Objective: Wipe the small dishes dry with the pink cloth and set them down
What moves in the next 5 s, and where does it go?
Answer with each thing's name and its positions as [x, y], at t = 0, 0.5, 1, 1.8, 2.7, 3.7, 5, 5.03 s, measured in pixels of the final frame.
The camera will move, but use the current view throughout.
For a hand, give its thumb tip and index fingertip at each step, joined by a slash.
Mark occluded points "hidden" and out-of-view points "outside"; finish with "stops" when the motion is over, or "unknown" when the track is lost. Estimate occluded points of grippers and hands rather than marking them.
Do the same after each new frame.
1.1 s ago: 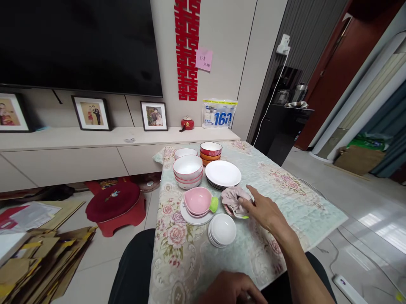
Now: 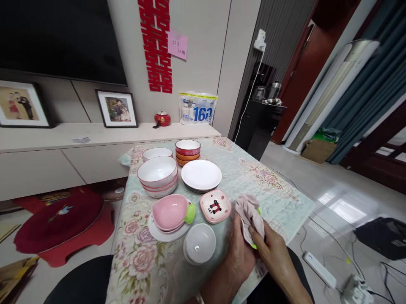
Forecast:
pink cloth: [250, 214] [247, 213] [244, 197] [250, 226] [246, 205] [251, 198] [244, 216] [243, 215]
green and white leaf-shaped dish: [251, 230] [243, 231] [244, 228] [245, 225] [247, 230] [246, 223] [246, 232] [246, 233]
left hand: [238, 208]/[254, 205] [235, 207]/[249, 206] [236, 205]/[249, 202] [238, 207]/[254, 209] [238, 208]/[247, 206] [235, 206]/[245, 204] stops
right hand: [251, 227]/[248, 216] [249, 231]/[237, 214] [247, 206]/[242, 206] [250, 247]/[239, 236] [249, 208]/[244, 200] [251, 200]/[249, 192] [246, 214]/[239, 211] [246, 211]/[239, 208]

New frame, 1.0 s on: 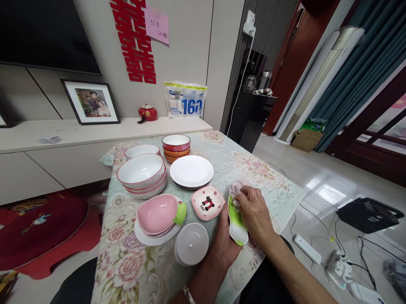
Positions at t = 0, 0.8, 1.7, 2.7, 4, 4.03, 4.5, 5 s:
pink cloth: [237, 192] [243, 221] [239, 200] [244, 192] [237, 212] [236, 211] [235, 229] [249, 229]
green and white leaf-shaped dish: [237, 224] [239, 221] [240, 226] [239, 219] [240, 228] [240, 228] [236, 215] hidden
left hand: [229, 201]/[242, 197] [231, 203]/[247, 204] [231, 204]/[240, 200] [227, 202]/[238, 199] [230, 204]/[238, 198] [231, 205]/[238, 198] [227, 203]/[239, 203] unknown
right hand: [240, 201]/[235, 201] [243, 243]/[232, 232] [242, 202]/[237, 195] [244, 194]/[242, 186] [239, 209]/[232, 207] [239, 207]/[232, 204] [234, 223]/[229, 222] [242, 229]/[242, 219]

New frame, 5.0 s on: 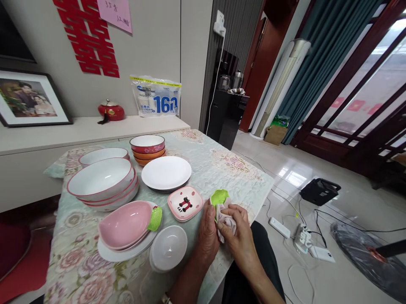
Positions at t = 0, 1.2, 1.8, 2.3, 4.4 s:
pink cloth: [226, 221] [235, 197] [224, 216] [233, 197] [235, 204]
right hand: [221, 223]/[220, 213] [237, 201]/[235, 198] [227, 221]/[217, 213] [235, 202]/[233, 199] [236, 212]/[229, 202]

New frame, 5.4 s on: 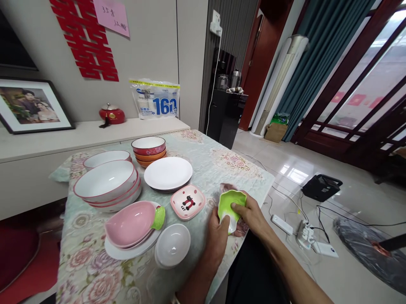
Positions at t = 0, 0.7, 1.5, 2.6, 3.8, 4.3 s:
pink cloth: [228, 188] [228, 232] [255, 187] hidden [216, 211] [217, 222]
green and white leaf-shaped dish: [231, 209] [217, 204] [246, 176] stops
small white bowl: [173, 244] [173, 244] [173, 244] [173, 243] hidden [218, 227]
left hand: [233, 214]/[227, 207] [225, 207]/[224, 203] [238, 216]/[235, 213] unknown
right hand: [232, 204]/[231, 202] [238, 234]/[221, 216] [256, 184]/[252, 182] [182, 235]/[190, 237] [225, 224]/[218, 223] [223, 242]/[215, 230]

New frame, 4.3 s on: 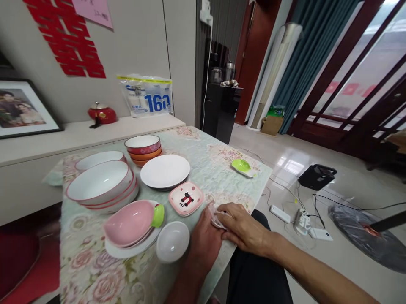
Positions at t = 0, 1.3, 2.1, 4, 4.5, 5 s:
pink cloth: [216, 216] [214, 218] [218, 215] [216, 221] [216, 227] [235, 206]
small white bowl: [218, 220] [214, 221] [216, 214] [214, 221] [215, 217] [221, 209]
left hand: [211, 205]/[217, 197] [209, 207]/[219, 205] [209, 208]/[210, 197] [208, 208]/[213, 201] [212, 211]/[214, 203] [220, 214]/[218, 210]
right hand: [223, 235]/[215, 224] [218, 235]/[216, 232] [214, 225]/[217, 224] [216, 218]/[210, 222] [222, 235]/[215, 232] [230, 201]/[224, 197]

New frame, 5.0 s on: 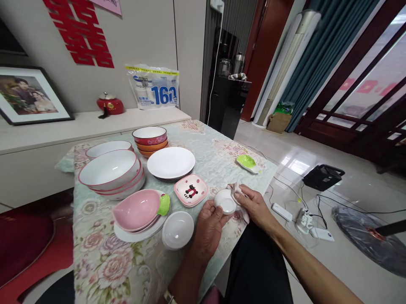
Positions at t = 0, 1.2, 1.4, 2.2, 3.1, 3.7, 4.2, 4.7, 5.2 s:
pink cloth: [239, 199] [224, 207] [233, 209] [228, 200] [226, 211] [225, 204] [233, 210] [226, 210] [233, 213]
small white bowl: [225, 202] [218, 200] [222, 201] [219, 199] [216, 203] [226, 208] [224, 207] [222, 206] [219, 205]
left hand: [224, 206]/[221, 203] [228, 211]/[226, 207] [227, 211]/[225, 209] [226, 206]/[222, 192] [213, 196]/[219, 192] [220, 200]/[227, 192] unknown
right hand: [235, 194]/[228, 191] [224, 194]/[218, 189] [227, 187]/[222, 183] [225, 197]/[219, 185] [223, 212]/[220, 205] [225, 202]/[219, 200] [223, 201]/[224, 204] [231, 210]/[227, 214] [225, 210]/[220, 211]

